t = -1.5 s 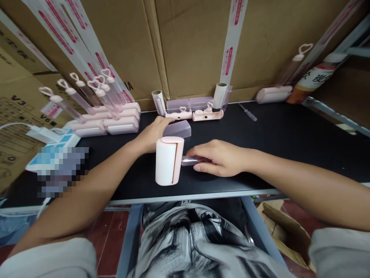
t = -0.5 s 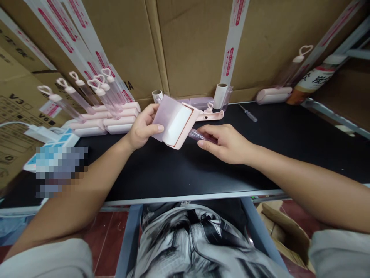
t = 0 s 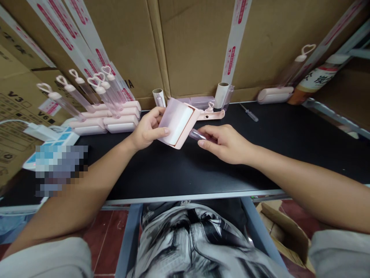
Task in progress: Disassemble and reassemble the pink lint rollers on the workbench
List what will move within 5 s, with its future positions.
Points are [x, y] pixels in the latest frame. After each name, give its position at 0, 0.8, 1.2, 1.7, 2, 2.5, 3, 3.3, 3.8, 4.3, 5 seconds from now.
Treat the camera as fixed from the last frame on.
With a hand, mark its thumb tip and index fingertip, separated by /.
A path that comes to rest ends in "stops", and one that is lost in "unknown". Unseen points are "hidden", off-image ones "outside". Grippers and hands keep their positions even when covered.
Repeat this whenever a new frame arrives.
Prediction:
pink lint roller with heart-topped handle: [187, 129] [189, 127] [190, 118] [220, 110] [273, 77] [285, 92] [283, 94] [283, 93] [289, 91] stops
translucent purple roller cover: [172, 120] [179, 120] [176, 126] [208, 126] [257, 90] [276, 105] [274, 106] [273, 106] [277, 106] [282, 105] [282, 105]
translucent purple handle tube: [162, 100] [162, 100] [162, 100] [162, 100] [162, 100] [162, 100] [162, 100] [162, 100] [162, 104] [162, 107] [191, 109]
left hand: [173, 133]/[171, 114] [182, 133]/[175, 113] [180, 124]/[177, 120] [188, 134]/[189, 126] [192, 145]/[192, 138] [192, 151]/[193, 145] [192, 152]/[192, 146] [191, 152]/[192, 146] [179, 134]/[179, 132] [162, 98]/[158, 92] [178, 98]/[176, 99]
right hand: [199, 144]/[200, 143] [195, 141]/[195, 133] [210, 121]/[202, 115] [220, 102]/[221, 107] [271, 73]/[273, 72] [290, 91]/[295, 86] [287, 93]/[296, 87] [291, 92]/[301, 81] [263, 80]/[260, 77] [213, 116]/[211, 117] [208, 118]/[206, 112]

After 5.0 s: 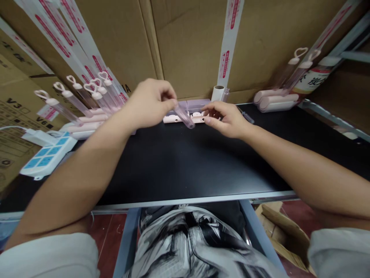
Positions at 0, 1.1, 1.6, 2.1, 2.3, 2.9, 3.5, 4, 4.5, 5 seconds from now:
translucent purple handle tube: [183, 115] [232, 98] [209, 125] [205, 134] [206, 135] [208, 144] [208, 128] [200, 139] [202, 143] [203, 145]
pink heart-loop handle cap: hidden [186, 116] [187, 140] [184, 143] [185, 145] [185, 152] [204, 148] [217, 158] [225, 160] [225, 159]
pink roller bracket: [173, 120] [173, 120] [173, 120] [173, 120] [173, 120] [173, 120] [173, 120] [177, 118] [174, 127] [171, 131]
left hand: [173, 102]/[171, 103] [183, 120]/[181, 120] [187, 145]/[184, 144] [189, 147]/[183, 149] [190, 150]/[181, 150] [189, 156]/[180, 157] [186, 142]/[184, 137] [175, 120]/[176, 117] [169, 128]/[168, 129] [169, 123]/[167, 125]
right hand: [203, 122]/[201, 116] [210, 110]/[210, 107] [195, 138]/[192, 133] [200, 128]/[189, 136] [198, 132]/[188, 139] [197, 144]/[187, 147] [196, 125]/[205, 131] [192, 138]/[195, 136] [197, 146]/[194, 142] [191, 143]/[194, 139]

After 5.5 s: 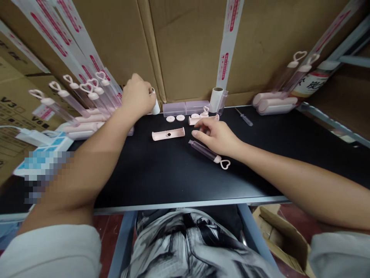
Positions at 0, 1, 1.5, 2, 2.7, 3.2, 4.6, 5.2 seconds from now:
white adhesive roll: [154, 103] [197, 115] [197, 116] [198, 117] [202, 110] [203, 109] [204, 116] [201, 121]
round pink roll end plug: [171, 118] [173, 119] [185, 103] [188, 106] [198, 96] [200, 94] hidden hidden
round pink roll end plug: [180, 117] [180, 117] [180, 117] [180, 117] [182, 117] [182, 118] [188, 122] [190, 122]
left hand: [158, 94]/[156, 95] [174, 121]/[169, 117] [186, 107]/[180, 103] [190, 112]/[189, 106] [183, 120]/[178, 121] [183, 121]/[179, 116] [189, 131]/[190, 122] [193, 132]/[194, 122]
right hand: [193, 134]/[194, 130] [194, 131]/[197, 124] [195, 130]/[196, 123] [194, 131]/[196, 122] [198, 124]/[201, 117] [199, 123]/[203, 114] [205, 109]/[211, 114] [201, 114]/[203, 122]

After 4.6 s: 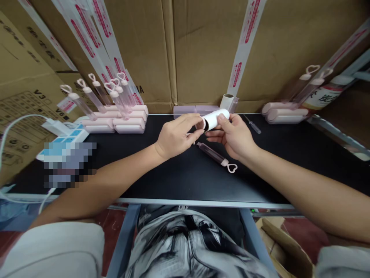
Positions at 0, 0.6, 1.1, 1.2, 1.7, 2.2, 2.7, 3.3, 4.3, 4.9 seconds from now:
translucent purple handle tube: [210, 152] [210, 152] [210, 152] [210, 152] [210, 152] [211, 152] [206, 143] stops
pink roller bracket: [180, 137] [180, 137] [180, 137] [180, 137] [180, 137] [181, 138] [182, 126] [189, 130] [194, 130] [192, 126]
white adhesive roll: [216, 119] [213, 123] [210, 123] [205, 127] [187, 159] stops
left hand: [201, 132]/[202, 124] [204, 134]/[205, 124] [203, 135]/[201, 116] [205, 144]/[204, 117] [175, 169]/[183, 158] [180, 140]/[180, 136] [186, 134]/[182, 135] [198, 147]/[192, 136] [198, 122]/[192, 134] [192, 120]/[192, 129]
right hand: [217, 113]/[221, 118] [213, 117]/[214, 125] [210, 125]/[217, 109] [205, 133]/[211, 113] [205, 137]/[207, 140] [203, 149]/[206, 147] [203, 142]/[203, 143] [204, 141]/[197, 140] [206, 141]/[203, 144] [206, 138]/[203, 148]

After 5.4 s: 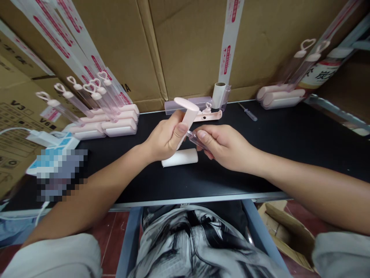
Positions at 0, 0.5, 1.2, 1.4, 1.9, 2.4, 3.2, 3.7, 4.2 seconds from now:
translucent purple handle tube: [196, 140] [198, 143] [217, 120] [214, 118] hidden hidden [207, 163] [213, 161] [202, 149]
pink heart-loop handle cap: hidden hidden hidden hidden hidden hidden [221, 183] [222, 172] [209, 156]
pink roller bracket: [186, 122] [193, 124] [199, 120] [203, 117] [194, 131] [195, 129] [206, 135] [225, 123] [206, 132]
white adhesive roll: [180, 158] [180, 158] [182, 159] [185, 157] [174, 124] [180, 123] [189, 135] [196, 139] [190, 130]
left hand: [189, 124]/[187, 128] [196, 129]/[193, 125] [190, 150]/[173, 135] [185, 166]/[184, 151] [179, 121]/[173, 103] [191, 134]/[176, 98] [194, 154]/[204, 114] [197, 151]/[222, 123] [194, 144]/[207, 110]
right hand: [194, 134]/[201, 150] [191, 132]/[200, 149] [202, 125]/[199, 125] [202, 126]/[199, 107] [194, 136]/[195, 108] [193, 137]/[195, 111] [204, 123]/[203, 133] [218, 144]/[232, 132] [211, 141]/[208, 122]

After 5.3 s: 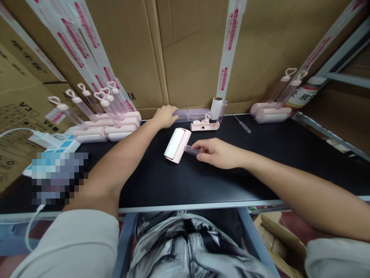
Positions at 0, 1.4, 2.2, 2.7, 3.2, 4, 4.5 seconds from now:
translucent purple handle tube: [195, 151] [192, 148] [210, 122] [272, 106] [301, 98] [301, 104] [301, 104]
pink heart-loop handle cap: hidden hidden [234, 104] [291, 89] [312, 84] [320, 87] [320, 87]
pink roller bracket: [182, 147] [181, 140] [191, 135] [250, 124] [281, 118] [289, 120] [289, 120]
white adhesive roll: [174, 144] [173, 135] [187, 142] [248, 131] [282, 124] [289, 126] [289, 126]
translucent purple roller cover: [180, 115] [167, 134] [184, 149] [248, 135] [281, 128] [290, 129] [290, 129]
left hand: [177, 117]/[177, 109] [169, 135]/[168, 130] [173, 129]/[180, 145] [178, 143]/[178, 146] [179, 147]/[178, 147] [179, 151]/[179, 149] [178, 151]/[178, 149]
right hand: [198, 158]/[191, 154] [195, 155]/[190, 150] [211, 121]/[211, 120] unknown

